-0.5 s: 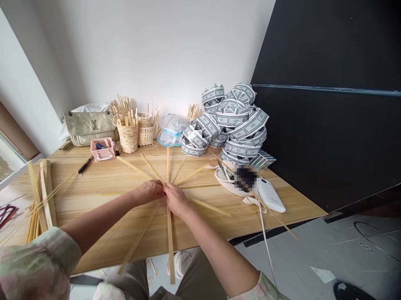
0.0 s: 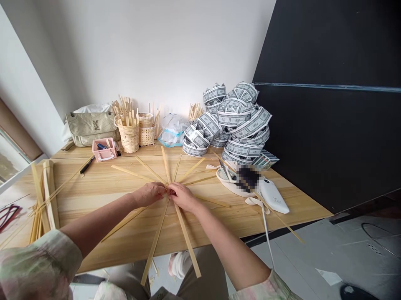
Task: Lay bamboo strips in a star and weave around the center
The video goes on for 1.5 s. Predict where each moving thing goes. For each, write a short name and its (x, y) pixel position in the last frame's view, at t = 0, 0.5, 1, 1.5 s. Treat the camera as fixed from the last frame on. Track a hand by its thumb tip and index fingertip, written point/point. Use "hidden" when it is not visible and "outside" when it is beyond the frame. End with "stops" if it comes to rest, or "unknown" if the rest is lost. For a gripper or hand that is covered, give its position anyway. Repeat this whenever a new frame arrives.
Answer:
left hand: (160, 195)/(161, 199) (159, 193)/(165, 196) (165, 192)/(169, 194) (163, 195)/(170, 197)

